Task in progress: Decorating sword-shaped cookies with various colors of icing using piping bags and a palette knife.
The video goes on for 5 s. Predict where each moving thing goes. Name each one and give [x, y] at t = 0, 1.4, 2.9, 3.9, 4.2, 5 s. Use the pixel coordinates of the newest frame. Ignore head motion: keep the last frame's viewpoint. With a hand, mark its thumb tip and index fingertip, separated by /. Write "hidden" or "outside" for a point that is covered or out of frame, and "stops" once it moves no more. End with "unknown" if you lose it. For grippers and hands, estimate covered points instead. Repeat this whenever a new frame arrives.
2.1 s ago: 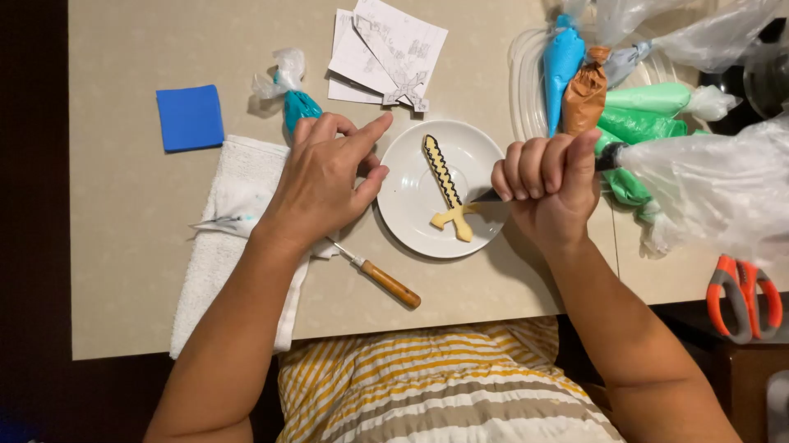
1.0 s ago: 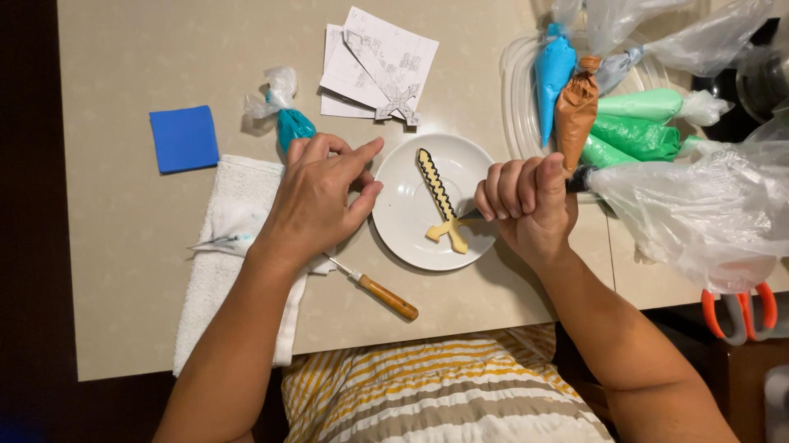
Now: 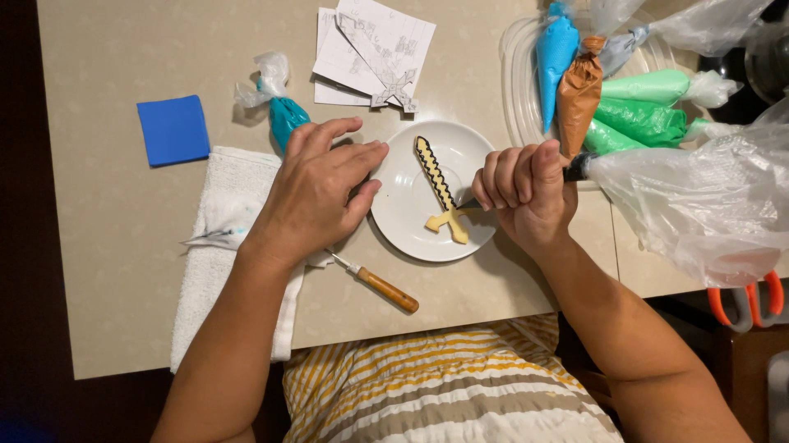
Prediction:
black icing piping bag: [578, 167] [586, 167] [591, 167] [576, 189] stops
right hand: [559, 145]/[530, 195] [565, 141]/[539, 194] [563, 143]/[545, 195] [544, 173]/[533, 219] stops

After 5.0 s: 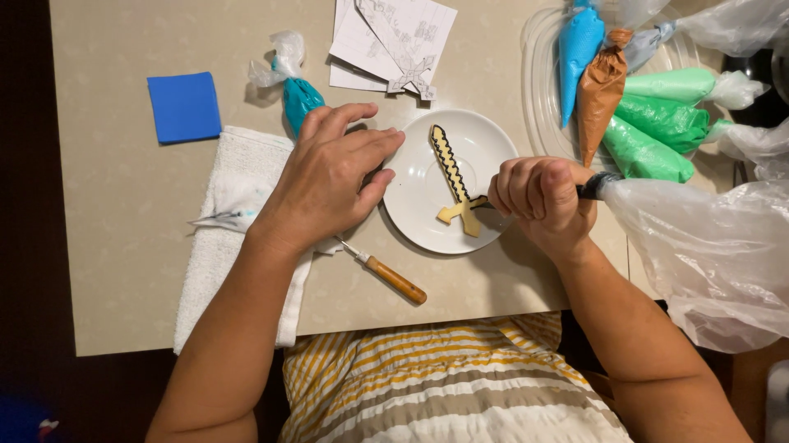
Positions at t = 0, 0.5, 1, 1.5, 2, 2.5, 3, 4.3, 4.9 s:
black icing piping bag: [595, 187] [653, 164] [608, 186] [598, 185] [598, 189] [596, 193] [598, 194] [597, 209] [584, 216]
right hand: [566, 167]/[550, 216] [640, 138]/[590, 202] [583, 163]/[555, 214] [575, 161]/[548, 214] [568, 167]/[548, 218] [562, 175]/[549, 223] [560, 178]/[553, 227] [565, 202]/[554, 243] [542, 207]/[535, 246]

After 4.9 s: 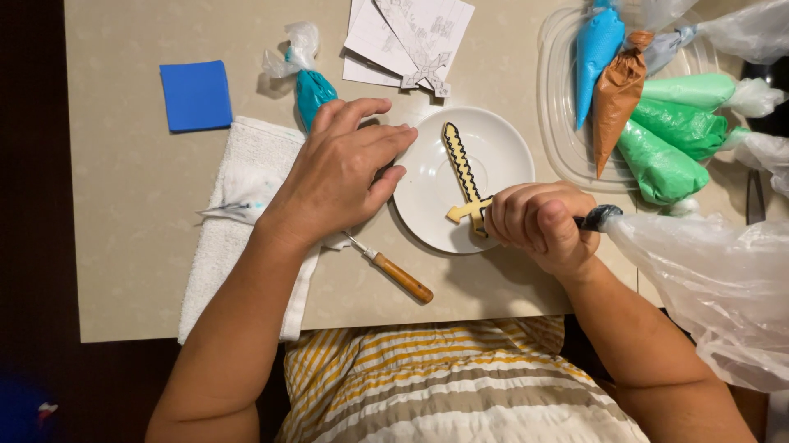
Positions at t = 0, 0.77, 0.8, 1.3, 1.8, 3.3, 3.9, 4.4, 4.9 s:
black icing piping bag: [599, 219] [604, 222] [603, 222] [610, 204] [604, 205] [596, 194] [585, 198] [577, 203] [574, 208]
right hand: [558, 208]/[547, 247] [560, 214]/[555, 252] [559, 213]/[554, 253] [572, 193]/[561, 237] [567, 192]/[556, 239] [567, 173]/[546, 221] [556, 178]/[539, 226] [548, 185]/[532, 230] [541, 192]/[529, 235]

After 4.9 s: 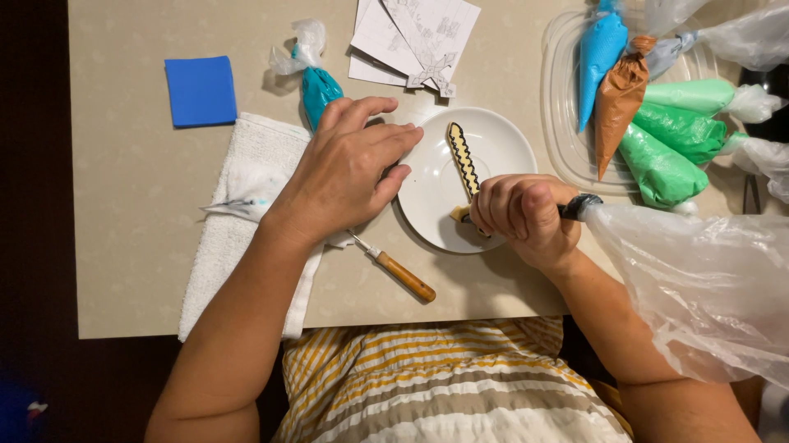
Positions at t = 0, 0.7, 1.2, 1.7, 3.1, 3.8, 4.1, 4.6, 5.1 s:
black icing piping bag: [577, 207] [571, 206] [571, 201] [578, 197] [595, 190] [590, 198] stops
right hand: [545, 190]/[532, 233] [548, 194]/[523, 230] [548, 188]/[523, 226] [554, 180]/[526, 219] [575, 169]/[544, 215] [571, 184]/[540, 227] [558, 189]/[532, 229] [552, 191]/[531, 230] [568, 187]/[543, 230]

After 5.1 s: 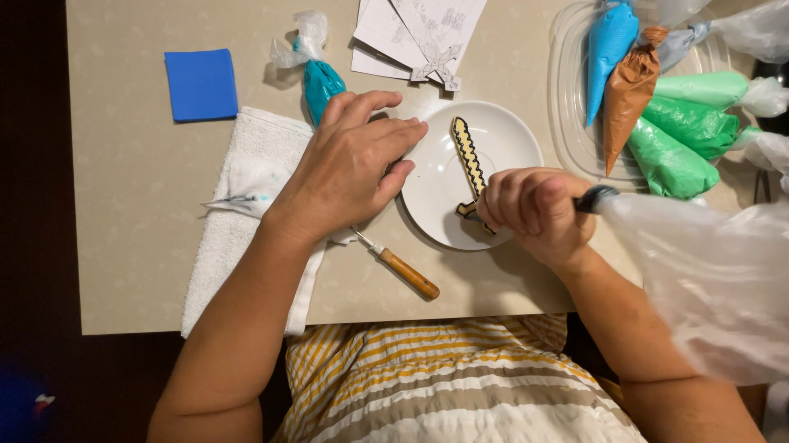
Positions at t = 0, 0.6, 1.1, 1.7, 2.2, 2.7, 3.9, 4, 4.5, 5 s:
black icing piping bag: [593, 199] [733, 143] [721, 140] [728, 136] [715, 123] [642, 161] [698, 130] [716, 129] [728, 139] [730, 139]
left hand: [409, 166]/[420, 130] [411, 166]/[422, 129] [407, 151]/[420, 126] [398, 137]/[415, 92] [397, 141]/[413, 96] [398, 140]/[414, 95] [400, 142]/[418, 95] [403, 148]/[423, 95] [413, 157]/[429, 99] [408, 178]/[424, 97]
right hand: [573, 182]/[547, 226] outside/[771, 150] outside/[737, 151] outside/[750, 143] [724, 103]/[655, 166] [627, 141]/[576, 190] [706, 106]/[638, 170] [766, 90]/[694, 153] outside/[736, 146] outside/[739, 148]

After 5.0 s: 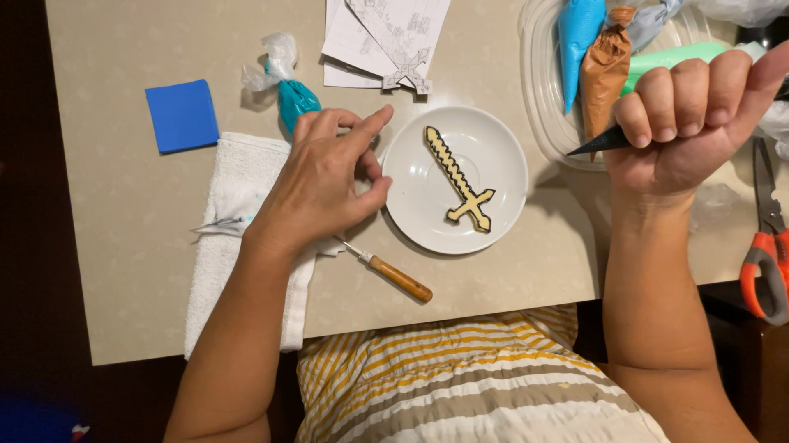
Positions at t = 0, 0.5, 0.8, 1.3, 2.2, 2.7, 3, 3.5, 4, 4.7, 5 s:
black icing piping bag: [703, 111] [721, 112] [711, 111] [720, 110] [707, 169] [432, 235] [316, 258] [113, 206] [150, 168] [181, 171] [175, 175]
white saucer: [455, 180] [449, 198] stops
left hand: [383, 185]/[387, 105] [362, 150]/[375, 89] [362, 147]/[373, 98] [363, 141]/[360, 93] [357, 158]/[353, 128] [404, 282]/[402, 233] [328, 266]/[328, 246] [134, 218]/[144, 208] [174, 171]/[174, 170] [191, 170]/[179, 189] [211, 181]/[197, 184]
right hand: [786, 62]/[711, 119] outside/[743, 118] outside/[737, 118] outside/[745, 116] [745, 157]/[756, 139] [414, 265]/[416, 179] [324, 312]/[335, 197] [401, 296]/[389, 274] [522, 268]/[518, 251] [579, 211]/[573, 194] [558, 190]/[553, 171]

